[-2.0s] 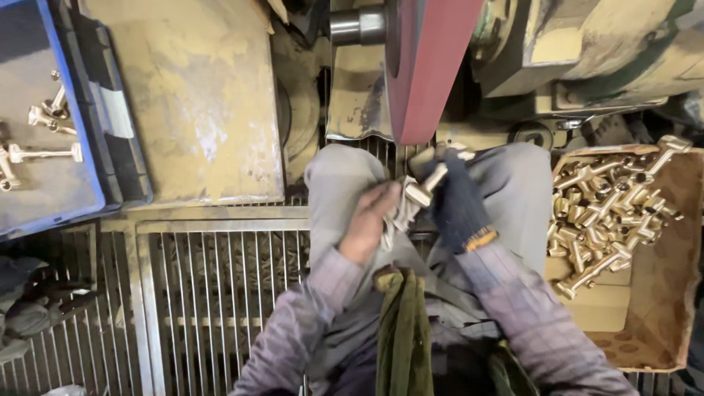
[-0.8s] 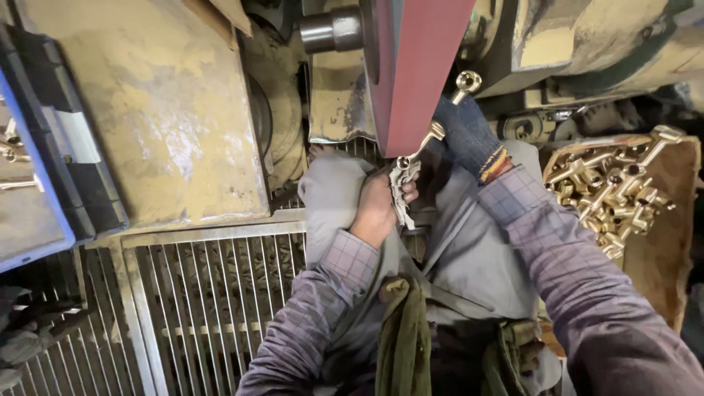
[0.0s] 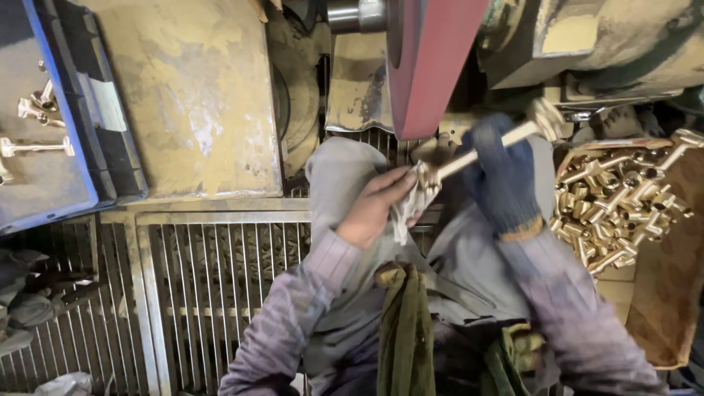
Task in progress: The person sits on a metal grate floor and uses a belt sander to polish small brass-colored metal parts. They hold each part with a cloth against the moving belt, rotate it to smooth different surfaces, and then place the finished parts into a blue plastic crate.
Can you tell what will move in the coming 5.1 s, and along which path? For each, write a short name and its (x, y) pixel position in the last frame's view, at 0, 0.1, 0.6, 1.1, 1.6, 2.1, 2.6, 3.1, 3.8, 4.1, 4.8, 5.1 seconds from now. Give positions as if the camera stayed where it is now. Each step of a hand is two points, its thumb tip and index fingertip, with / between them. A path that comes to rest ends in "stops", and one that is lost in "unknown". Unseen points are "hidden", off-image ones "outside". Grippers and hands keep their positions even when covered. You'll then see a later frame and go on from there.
brass T-ended pipe fitting: (484, 148) (469, 124) (464, 113) (491, 250) (455, 117) (430, 148) (470, 220) (452, 166) (451, 162) (476, 228) (460, 111) (459, 115)
small white cloth: (410, 204) (410, 190) (419, 185) (411, 245) (405, 184) (404, 179) (400, 219) (405, 180) (409, 178) (404, 222) (415, 185) (418, 185)
left hand: (408, 178)/(426, 177) (406, 163)/(424, 162) (413, 151)/(429, 153) (422, 221)/(428, 227) (411, 160)/(428, 161) (405, 150)/(418, 153) (402, 199)/(417, 198) (406, 154)/(422, 152) (410, 147)/(425, 148) (406, 193)/(426, 192) (412, 155)/(427, 149) (417, 162)/(431, 160)
right hand: (465, 146)/(472, 145) (457, 114)/(461, 121) (456, 95)/(454, 105) (490, 236)/(478, 219) (461, 82)/(456, 109) (421, 116)/(413, 124) (494, 215)/(470, 210) (458, 157)/(452, 149) (467, 156)/(447, 162) (493, 233)/(474, 207) (448, 93)/(447, 90) (463, 95)/(458, 97)

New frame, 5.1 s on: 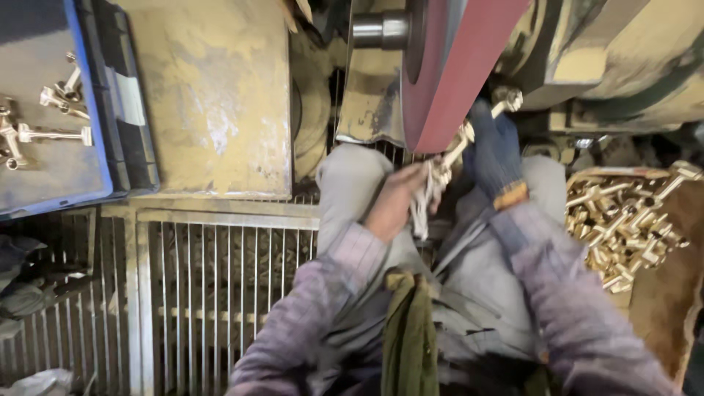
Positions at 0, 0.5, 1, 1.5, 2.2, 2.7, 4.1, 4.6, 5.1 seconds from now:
brass T-ended pipe fitting: (469, 133) (438, 253) (424, 197) (416, 185) (415, 191) (418, 202) (428, 235) (417, 205) (415, 186)
small white cloth: (425, 198) (411, 224) (406, 178) (397, 170) (394, 185) (396, 183) (398, 218) (402, 179) (397, 169)
left hand: (425, 176)/(439, 174) (427, 229)/(424, 203) (421, 173)/(425, 169) (408, 164)/(415, 166) (404, 167)/(409, 167) (411, 175)/(414, 177) (420, 223)/(424, 202) (415, 173)/(416, 177) (405, 164)/(410, 166)
right hand: (473, 114)/(468, 116) (422, 270)/(426, 229) (406, 212)/(409, 188) (405, 188)/(400, 194) (402, 201)/(399, 198) (406, 222)/(407, 198) (414, 247)/(412, 223) (403, 216)/(404, 206) (403, 189)/(398, 199)

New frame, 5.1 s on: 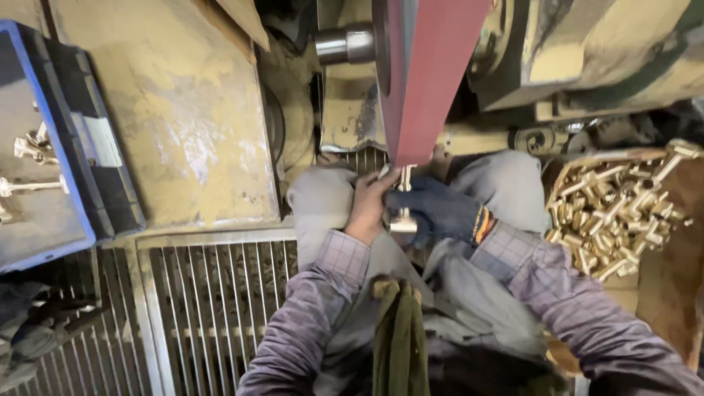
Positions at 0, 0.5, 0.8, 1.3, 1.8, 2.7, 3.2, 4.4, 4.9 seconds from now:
brass T-ended pipe fitting: (405, 194) (407, 212) (404, 180) (407, 214) (408, 208) (485, 255) (449, 163) (458, 196) (474, 240)
small white cloth: (386, 176) (385, 192) (393, 210) (382, 195) (387, 188) (416, 261) (399, 220) (397, 241) (399, 235)
left hand: (394, 170)/(399, 171) (396, 184)/(401, 185) (392, 167)/(399, 167) (394, 187)/(401, 184) (396, 178)/(401, 175) (425, 258)/(434, 254) (406, 197)/(421, 199) (392, 216)/(408, 212) (411, 206)/(425, 211)
right hand: (391, 201)/(388, 210) (397, 228)/(393, 209) (393, 182)/(398, 197) (395, 229)/(392, 211) (396, 225)/(390, 214) (486, 252)/(467, 238) (454, 141)/(447, 158) (458, 198)/(448, 193) (469, 248)/(459, 229)

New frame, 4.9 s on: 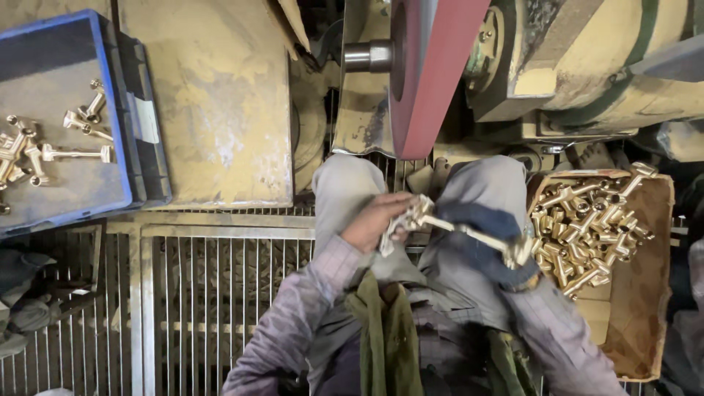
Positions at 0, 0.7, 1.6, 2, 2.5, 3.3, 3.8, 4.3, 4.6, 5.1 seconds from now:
brass T-ended pipe fitting: (464, 229) (445, 149) (461, 173) (444, 139) (463, 207) (449, 154) (431, 158) (452, 201) (463, 229) (444, 164)
small white cloth: (398, 225) (411, 198) (405, 218) (410, 205) (403, 226) (401, 211) (407, 201) (395, 217) (399, 227) (406, 201)
left hand: (410, 200)/(423, 206) (411, 180)/(420, 177) (407, 197)/(423, 195) (410, 175)/(420, 175) (406, 216)/(417, 207) (410, 187)/(423, 191) (408, 177)/(423, 173) (393, 202)/(404, 195) (408, 201)/(421, 202) (406, 178)/(418, 177)
right hand: (459, 230)/(452, 216) (437, 140)/(435, 132) (459, 157)/(459, 166) (445, 118)/(441, 135) (473, 208)/(458, 193) (457, 127)/(451, 151) (437, 137)/(427, 147) (457, 205)/(446, 200) (470, 206)/(459, 201) (441, 164)/(441, 149)

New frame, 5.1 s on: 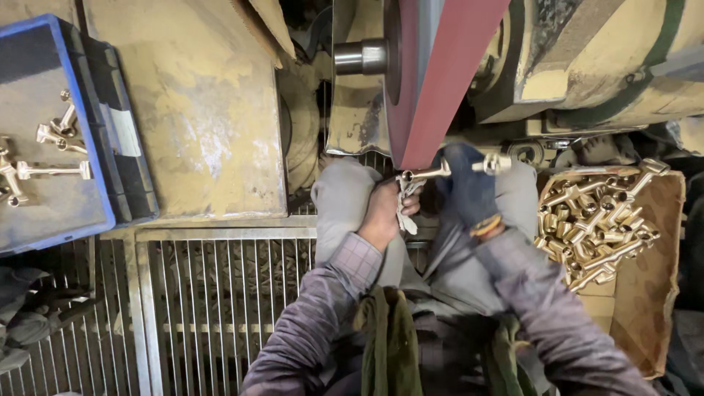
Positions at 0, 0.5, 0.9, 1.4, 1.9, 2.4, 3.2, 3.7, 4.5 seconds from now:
brass T-ended pipe fitting: (445, 169) (440, 194) (480, 233) (445, 147) (454, 178) (415, 238) (54, 166) stops
small white cloth: (406, 205) (406, 198) (411, 247) (409, 204) (406, 215) (368, 256) (116, 206) (400, 226) (393, 224)
left hand: (405, 180)/(417, 179) (410, 172)/(427, 173) (416, 224)/(431, 218) (407, 176)/(420, 176) (406, 203)/(415, 187) (386, 256)/(381, 244) (91, 201)/(99, 192) (409, 220)/(412, 216) (404, 219)/(405, 220)
right hand: (442, 169)/(441, 154) (455, 191)/(444, 183) (491, 228)/(475, 218) (452, 121)/(447, 141) (465, 161)/(451, 178) (430, 239)/(404, 238) (524, 181)/(513, 184) (571, 279)/(580, 283) (511, 258)/(521, 257)

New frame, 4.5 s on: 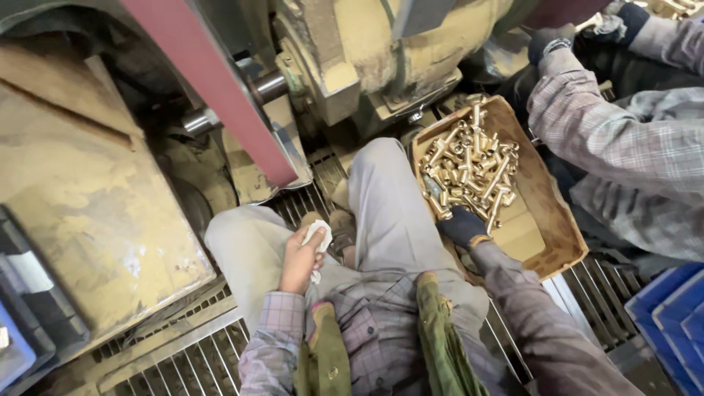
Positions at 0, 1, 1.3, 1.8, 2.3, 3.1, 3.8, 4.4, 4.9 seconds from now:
small white cloth: (317, 240) (309, 233) (292, 210) (301, 209) (297, 210) (324, 232) (296, 211) (298, 211) (307, 241)
brass T-ended pipe fitting: (437, 207) (341, 239) (324, 211) (319, 209) (321, 222) (313, 199) (322, 217) (324, 221) (341, 242)
left hand: (323, 230)/(326, 232) (328, 230)/(328, 215) (308, 204)/(312, 198) (308, 198)/(314, 199) (306, 201)/(313, 201) (304, 196)/(310, 192) (306, 203)/(310, 199) (308, 200)/(314, 198) (315, 238)/(314, 225)
right hand: (438, 223)/(447, 218) (336, 261)/(324, 234) (326, 227)/(327, 212) (308, 221)/(311, 227) (313, 241)/(312, 233) (294, 200)/(303, 210) (319, 234)/(315, 211) (317, 238)/(318, 229) (327, 260)/(323, 246)

